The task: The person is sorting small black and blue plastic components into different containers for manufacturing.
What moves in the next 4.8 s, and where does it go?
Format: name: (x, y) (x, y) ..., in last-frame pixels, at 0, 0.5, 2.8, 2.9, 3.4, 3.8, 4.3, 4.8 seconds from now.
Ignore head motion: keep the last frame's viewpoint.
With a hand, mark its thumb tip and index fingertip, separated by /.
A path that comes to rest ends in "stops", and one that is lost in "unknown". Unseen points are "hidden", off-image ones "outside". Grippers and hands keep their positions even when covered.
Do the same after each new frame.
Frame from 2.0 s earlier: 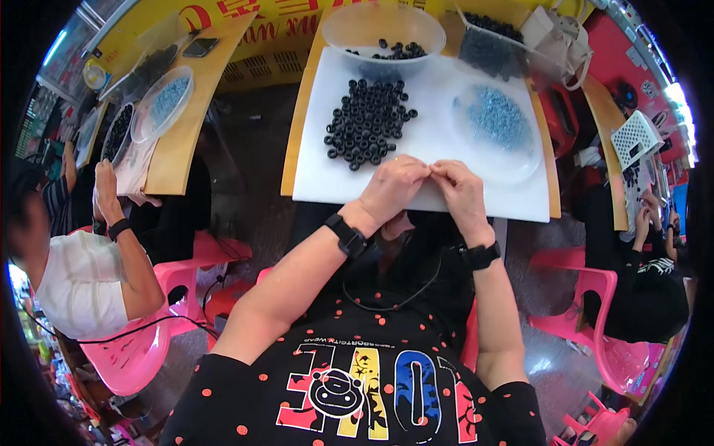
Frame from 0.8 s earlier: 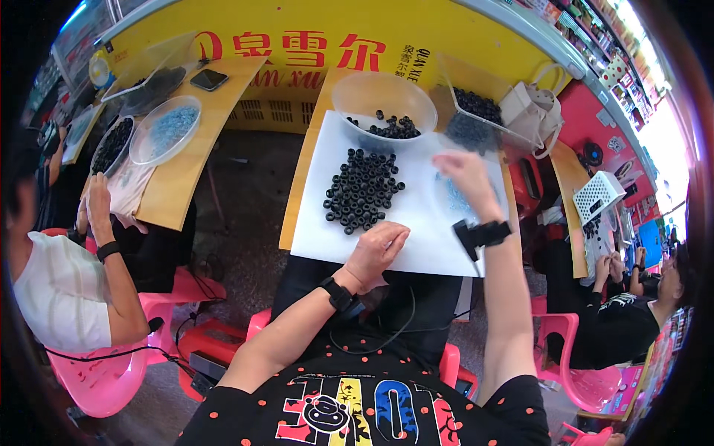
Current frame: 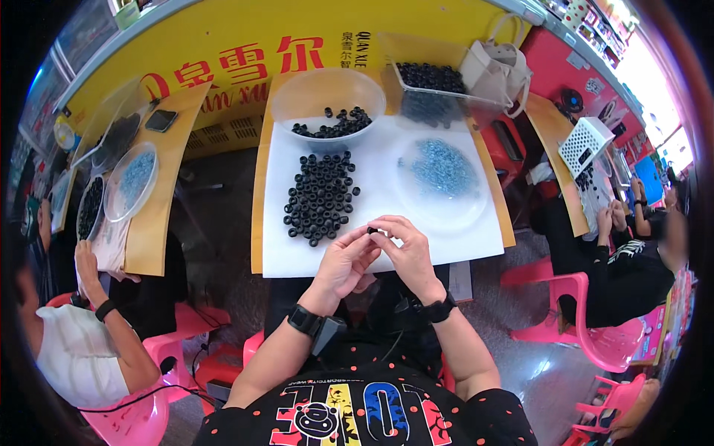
black plastic ring: (371, 231) (379, 229) (319, 233) (311, 237) (313, 237) (317, 235) (340, 218) (371, 225)
small black plastic cap: hidden hidden hidden hidden hidden hidden (367, 197) (384, 225)
left hand: (364, 235)/(371, 228) (371, 230)/(377, 221) (309, 234)/(317, 227) (304, 238)/(312, 233) (305, 239)/(311, 233) (310, 237)/(315, 228) (329, 220)/(334, 212) (359, 225)/(365, 217)
right hand: (377, 238)/(374, 224) (429, 187)/(429, 183) (358, 92)/(353, 89) (352, 106)/(348, 105) (352, 122)/(352, 121) (349, 119)/(351, 118) (374, 190)/(365, 188) (389, 231)/(384, 220)

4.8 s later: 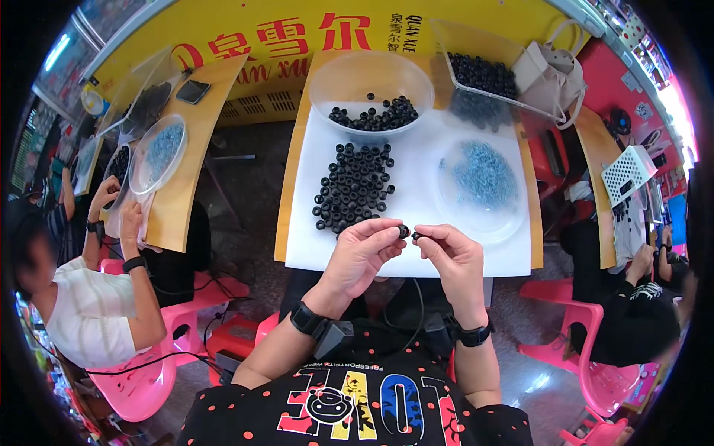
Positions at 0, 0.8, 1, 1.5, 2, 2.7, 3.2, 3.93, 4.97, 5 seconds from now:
black plastic ring: (403, 232) (406, 241) (407, 244) (406, 269) (405, 259) hidden hidden hidden hidden hidden
left hand: (390, 230)/(398, 223) (397, 239)/(404, 228) (398, 242)/(405, 226) (398, 266)/(410, 236) (397, 255)/(407, 244) (399, 247)/(403, 240) (397, 251)/(401, 245) (398, 249)/(399, 241) (384, 233)/(391, 227) (384, 233)/(391, 228)
right hand: (420, 243)/(416, 230) (412, 253)/(416, 244) (412, 256)/(416, 249) (402, 281)/(398, 256) (402, 272)/(400, 248) (412, 245)/(411, 237) (407, 249)/(409, 242) (439, 153)/(440, 142) (464, 188)/(467, 187) (462, 187)/(465, 186)

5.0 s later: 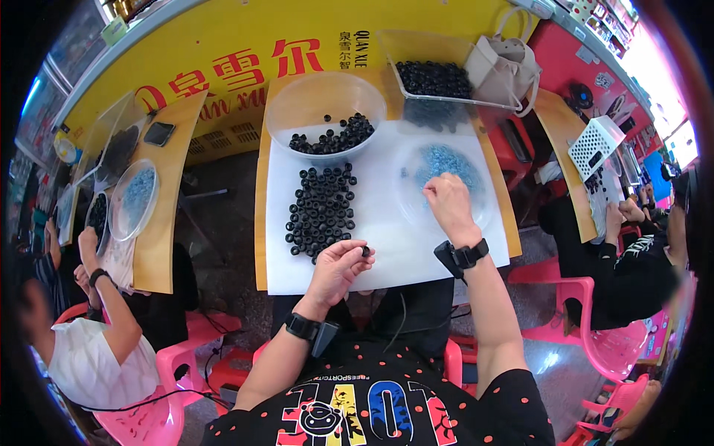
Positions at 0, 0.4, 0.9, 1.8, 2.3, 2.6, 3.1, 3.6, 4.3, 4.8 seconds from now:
black plastic ring: (366, 251) (367, 252) (375, 240) (343, 237) (368, 254) (366, 258) (326, 245) (280, 254) stops
tiny blue plastic insert: hidden hidden (410, 219) (382, 248) (368, 249) hidden hidden hidden hidden hidden
left hand: (356, 249)/(362, 243) (360, 251)/(366, 244) (370, 242)/(375, 233) (332, 240)/(336, 228) (360, 257)/(365, 246) (358, 259)/(363, 247) (316, 247)/(323, 233) (274, 255)/(282, 245) stops
right hand: (427, 192)/(430, 191) (421, 195)/(424, 193) (414, 222)/(411, 215) (386, 253)/(385, 244) (378, 258)/(375, 248) (374, 263)/(368, 251) (412, 130)/(403, 118) (347, 137)/(345, 143) (366, 131)/(362, 128) (368, 120)/(365, 120)

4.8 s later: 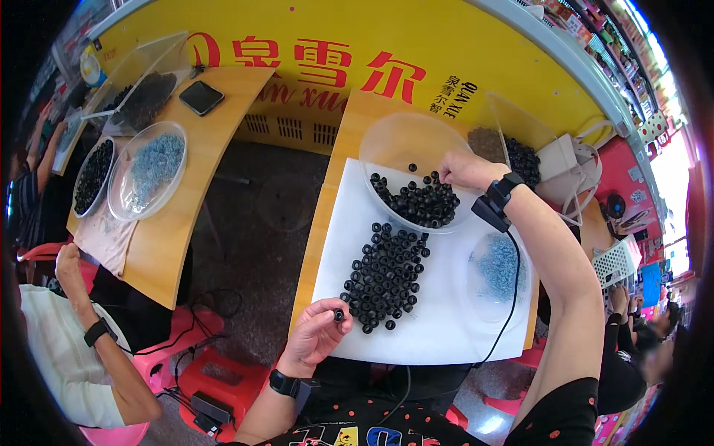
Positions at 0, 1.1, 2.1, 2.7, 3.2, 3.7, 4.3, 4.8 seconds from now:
black plastic ring: (338, 314) (344, 314) (416, 367) (415, 370) (415, 371) (412, 381) (418, 366) hidden
small black plastic cap: hidden (458, 176) (430, 374) (418, 373) (417, 374) hidden hidden hidden
left hand: (328, 314)/(340, 305) (335, 313)/(344, 303) (405, 368)/(411, 358) (408, 367)/(415, 356) (406, 366)/(414, 355) (407, 378)/(415, 356) (410, 361)/(415, 354) (429, 339)/(435, 333)
right hand: (448, 183)/(445, 181) (461, 181)/(451, 179) (437, 379)/(436, 367) (422, 380)/(428, 375) (417, 383)/(424, 374) (406, 388)/(409, 373) (415, 377)/(420, 356) (441, 338)/(441, 330)

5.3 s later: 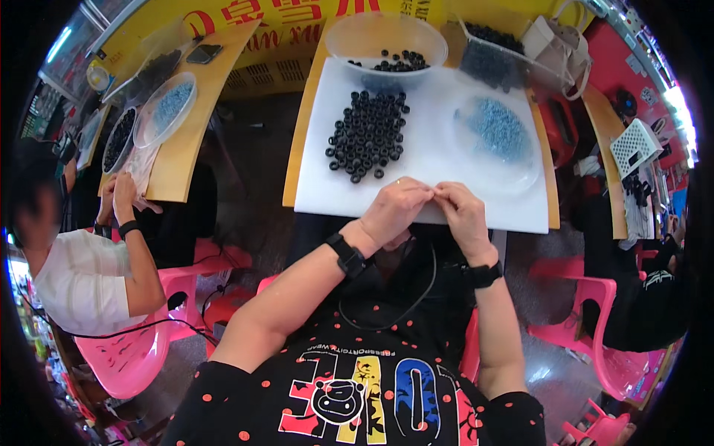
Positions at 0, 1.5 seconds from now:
left hand: (423, 198)/(429, 194) (354, 178)/(363, 187)
right hand: (439, 197)/(441, 190) (382, 177)/(385, 167)

